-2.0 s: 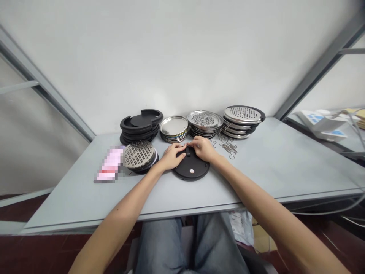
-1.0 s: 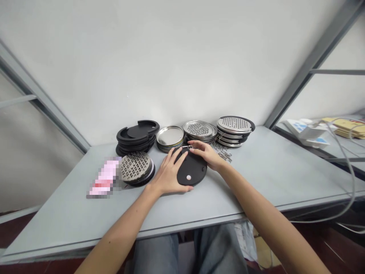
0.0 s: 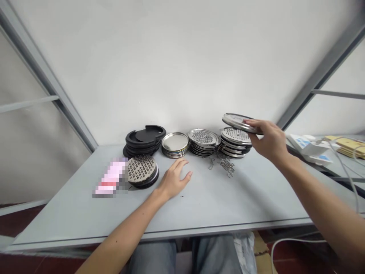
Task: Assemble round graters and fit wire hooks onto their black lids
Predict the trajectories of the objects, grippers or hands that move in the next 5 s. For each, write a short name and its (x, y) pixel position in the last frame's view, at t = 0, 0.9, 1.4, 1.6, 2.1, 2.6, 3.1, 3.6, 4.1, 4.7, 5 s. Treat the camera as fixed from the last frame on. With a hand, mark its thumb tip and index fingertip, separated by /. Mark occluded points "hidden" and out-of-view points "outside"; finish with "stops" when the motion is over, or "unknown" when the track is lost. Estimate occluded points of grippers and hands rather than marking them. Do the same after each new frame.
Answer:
round grater with black lid: (242, 123) (239, 131) stops
plain round metal tray: (175, 142) (175, 142) (175, 142) (175, 142) (175, 142) (175, 142) (175, 142) (175, 142) (176, 141) (177, 140) (177, 130)
left hand: (190, 173)/(191, 163) (188, 173)/(190, 166) (183, 171)/(189, 169) (181, 171)/(188, 169) (186, 179)/(185, 169) (186, 180)/(185, 170) (186, 179)/(184, 170) (185, 179)/(184, 170) (182, 149)/(182, 147) (181, 146)/(180, 146) (178, 133)/(177, 133)
right hand: (249, 132)/(247, 125) (241, 142)/(240, 134) (209, 159)/(204, 156) (194, 162)/(188, 160) (195, 166)/(192, 166) (193, 168)/(191, 166) (193, 168)/(191, 165) (196, 165)/(193, 164) stops

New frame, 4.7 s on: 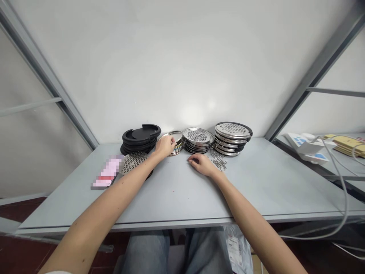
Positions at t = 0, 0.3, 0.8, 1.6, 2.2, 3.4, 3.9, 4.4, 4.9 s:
plain round metal tray: (172, 138) (170, 128) (178, 161) (178, 168) (179, 170) stops
left hand: (175, 143)/(174, 144) (170, 131)/(170, 131) (170, 179)/(174, 178) (177, 182)/(179, 172) (182, 181)/(180, 166) (181, 181)/(180, 166) (181, 180)/(180, 162) (181, 181)/(180, 164) (180, 180)/(180, 166)

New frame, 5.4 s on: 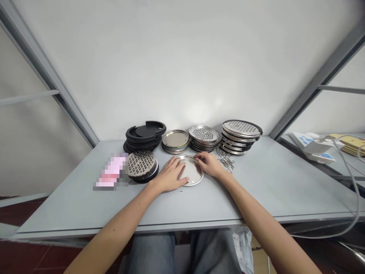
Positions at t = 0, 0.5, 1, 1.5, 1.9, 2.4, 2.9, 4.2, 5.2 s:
spiked metal grater disc: (141, 163) (141, 163) (142, 162) (171, 162) (191, 163) (194, 156) (189, 166) (188, 173) (189, 174)
left hand: (188, 180)/(186, 166) (175, 167)/(173, 155) (156, 162)/(135, 147) (183, 175)/(172, 149) (199, 179)/(194, 149) (173, 155)/(175, 143) (179, 159)/(178, 151) (186, 192)/(179, 152) (186, 193)/(185, 159)
right hand: (197, 159)/(194, 159) (197, 160)/(193, 159) (196, 160)/(193, 161) (197, 159)/(193, 159) (199, 152)/(199, 161) (205, 147)/(204, 155) (197, 155)/(198, 162) (194, 160)/(192, 161) (191, 163)/(188, 163)

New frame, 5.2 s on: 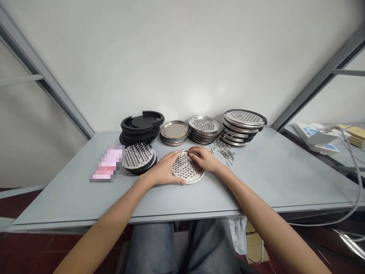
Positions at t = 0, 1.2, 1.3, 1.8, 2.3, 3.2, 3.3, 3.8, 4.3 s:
right hand: (190, 154)/(187, 155) (190, 154)/(191, 155) (190, 155)/(190, 155) (194, 154)/(192, 152) (191, 155)/(187, 154) (194, 156)/(197, 156) (194, 156)/(196, 157) (190, 155)/(189, 158) (199, 148)/(197, 151)

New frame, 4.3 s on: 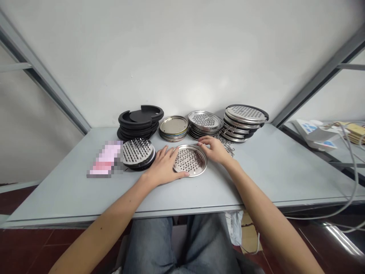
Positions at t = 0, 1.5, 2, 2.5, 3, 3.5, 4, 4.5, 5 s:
right hand: (199, 143)/(196, 147) (193, 146)/(190, 151) (192, 148)/(191, 154) (191, 147)/(194, 157) (192, 146)/(191, 153) (195, 144)/(191, 142) (194, 146)/(191, 144) (196, 144)/(193, 141) (202, 131)/(201, 124)

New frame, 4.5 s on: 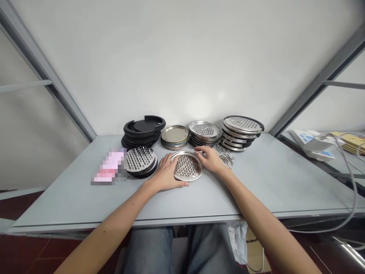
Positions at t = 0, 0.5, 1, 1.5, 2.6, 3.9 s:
perforated round metal cover: (204, 129) (204, 129) (203, 128) (197, 125) (187, 148) (188, 161)
right hand: (196, 152)/(193, 150) (202, 140)/(200, 134) (204, 137)/(201, 139) (206, 138)/(206, 137) (202, 140)/(202, 141) (197, 155)/(199, 158)

